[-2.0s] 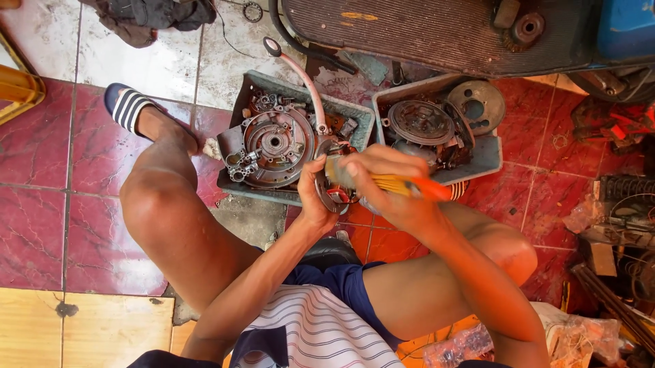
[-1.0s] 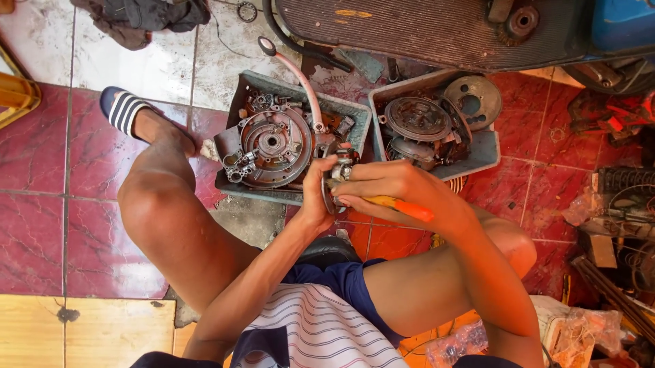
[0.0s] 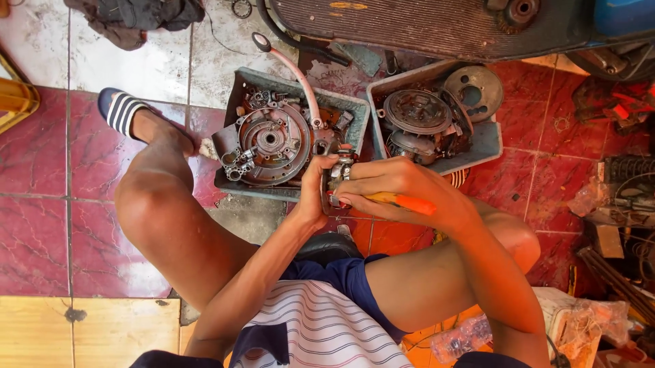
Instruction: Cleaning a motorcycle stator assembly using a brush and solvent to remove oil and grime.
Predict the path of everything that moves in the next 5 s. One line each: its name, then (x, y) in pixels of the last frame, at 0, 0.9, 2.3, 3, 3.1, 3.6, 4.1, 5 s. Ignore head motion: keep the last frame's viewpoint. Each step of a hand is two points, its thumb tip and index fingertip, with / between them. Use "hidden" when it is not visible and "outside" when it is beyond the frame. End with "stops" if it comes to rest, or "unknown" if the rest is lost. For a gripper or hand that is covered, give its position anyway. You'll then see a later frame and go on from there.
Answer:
round metal stator with copper coils: (337, 181) (335, 182) (313, 170) (309, 167) (309, 167) (322, 175) (331, 180) (337, 187)
yellow paintbrush with orange tip: (383, 197) (392, 196) (350, 208) (363, 200) (370, 195) (386, 184) (394, 167) (422, 165)
left hand: (333, 148)/(349, 150) (328, 147)/(345, 152) (283, 152)/(312, 142) (270, 152)/(316, 120) (273, 156)/(314, 124) (295, 163)/(320, 131) (303, 164)/(339, 131) (301, 175)/(348, 142)
right hand: (348, 196)/(334, 197) (353, 190)/(338, 191) (324, 206)/(309, 206) (331, 190)/(320, 188) (337, 187)/(326, 185) (348, 167)/(340, 163) (360, 155)/(349, 152) (385, 147)/(368, 136)

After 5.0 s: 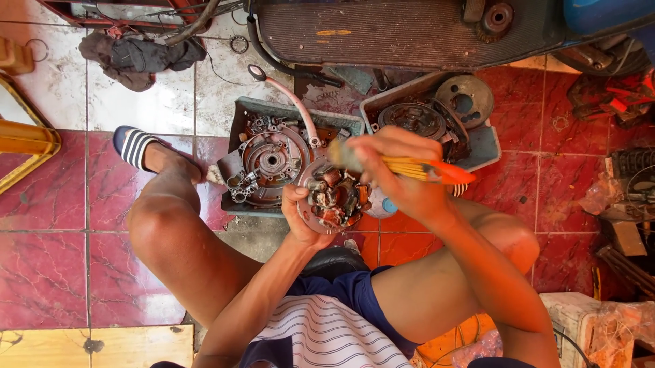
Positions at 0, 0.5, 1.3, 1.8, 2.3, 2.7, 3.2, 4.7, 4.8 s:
round metal stator with copper coils: (332, 196) (333, 197) (333, 197) (333, 196) (336, 195) (341, 200) (344, 203) (335, 190) (335, 190)
yellow paintbrush with orange tip: (400, 166) (407, 158) (411, 168) (395, 178) (400, 177) (388, 171) (381, 169) (355, 211) (353, 211)
left hand: (297, 188)/(339, 154) (298, 188)/(350, 153) (294, 191)/(341, 148) (294, 190)/(343, 154) (298, 188)/(339, 155) (325, 180)/(337, 168) (317, 163)/(335, 156) (305, 169)/(341, 162) (305, 174)/(334, 161)
right hand: (364, 152)/(348, 143) (372, 136)/(363, 134) (372, 143)/(359, 143) (357, 153)/(346, 156) (362, 152)/(348, 153) (348, 158)/(340, 161) (345, 158)/(339, 164) (323, 211)/(317, 211) (321, 207)/(314, 206)

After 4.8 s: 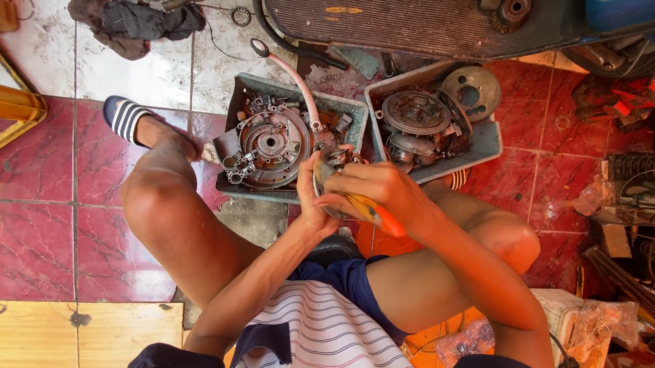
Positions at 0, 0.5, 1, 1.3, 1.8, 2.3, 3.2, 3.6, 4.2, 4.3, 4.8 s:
yellow paintbrush with orange tip: (358, 200) (368, 198) (365, 195) (362, 193) (374, 181) (389, 169) (398, 173) (411, 154) (394, 172) (391, 162) (388, 166)
left hand: (308, 159)/(337, 146) (312, 155)/(339, 161) (312, 157)/(324, 175) (315, 156)/(332, 164) (312, 155)/(335, 148) (308, 160)/(343, 139) (302, 168)/(350, 135) (300, 169)/(352, 135) (296, 167)/(343, 134) (294, 166)/(340, 130) (290, 169)/(337, 131)
right hand: (326, 195)/(319, 193) (335, 194)/(329, 196) (334, 189)/(327, 191) (338, 183)/(329, 184) (344, 167)/(338, 174) (353, 144)/(347, 167) (361, 156)/(359, 178) (376, 134)/(372, 157) (359, 156)/(345, 157) (360, 152)/(355, 159) (345, 165)/(353, 172)

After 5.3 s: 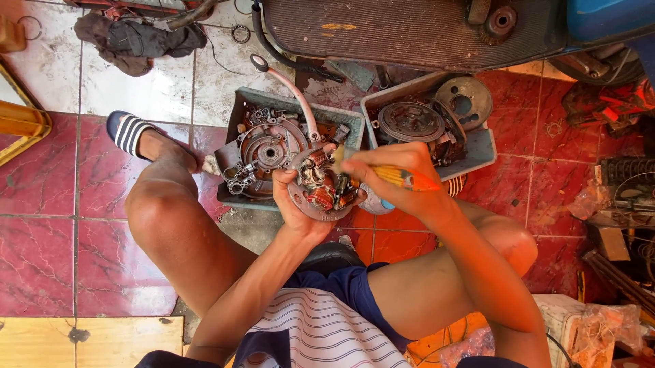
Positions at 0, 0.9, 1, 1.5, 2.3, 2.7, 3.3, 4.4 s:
yellow paintbrush with orange tip: (387, 174) (387, 168) (379, 176) (386, 170) (397, 175) (403, 180) (392, 198) (389, 199)
right hand: (346, 165)/(346, 170) (352, 154)/(348, 154) (345, 159)/(340, 165) (347, 162)/(342, 171) (360, 169)/(353, 185) (365, 169)/(354, 184) (349, 196)/(345, 208) (349, 193)/(348, 207)

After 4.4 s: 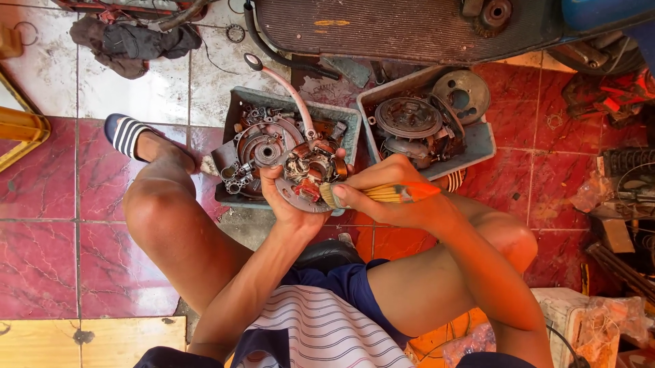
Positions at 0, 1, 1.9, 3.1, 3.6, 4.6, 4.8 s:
round metal stator with copper coils: (311, 176) (293, 176) (298, 183) (290, 223) (318, 196) (309, 182) (310, 181)
yellow paintbrush with orange tip: (380, 194) (358, 227) (371, 230) (420, 242) (357, 217) (346, 212) (347, 209)
left hand: (277, 162)/(317, 138) (259, 166)/(304, 140) (258, 172)/(303, 146) (259, 202)/(287, 184) (305, 165)/(316, 175) (293, 165)/(304, 162) (291, 161)/(304, 160)
right hand: (339, 190)/(339, 203) (325, 213)/(315, 199) (341, 236)/(325, 221) (387, 228)/(411, 243) (330, 208)/(355, 224) (324, 197)/(342, 209) (325, 192)/(343, 206)

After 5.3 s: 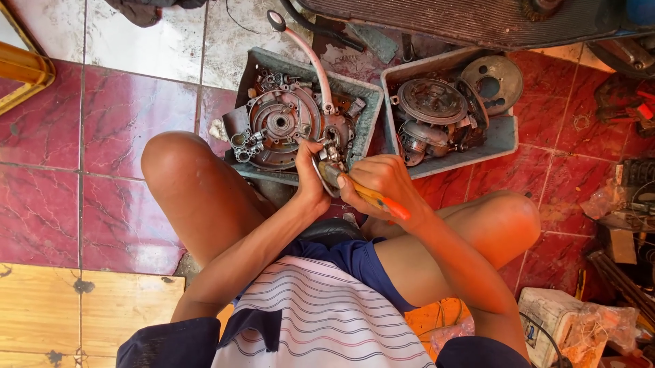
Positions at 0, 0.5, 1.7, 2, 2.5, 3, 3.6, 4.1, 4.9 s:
yellow paintbrush with orange tip: (364, 192) (368, 190) (381, 177) (378, 178) (388, 174) (375, 186) (370, 196) (374, 187) (387, 184)
left hand: (319, 142)/(330, 150) (318, 143)/(329, 152) (321, 146)/(329, 148) (325, 145)/(333, 151) (316, 136)/(330, 142) (308, 139)/(323, 145) (311, 141)/(318, 143) (315, 145)/(328, 153) (312, 142)/(328, 147)
right hand: (341, 174)/(364, 193) (346, 172)/(372, 196) (359, 153)/(375, 182) (361, 154)/(377, 180) (366, 149)/(384, 178) (351, 167)/(370, 187) (346, 177)/(368, 195) (352, 165)/(370, 188) (365, 160)/(386, 186)

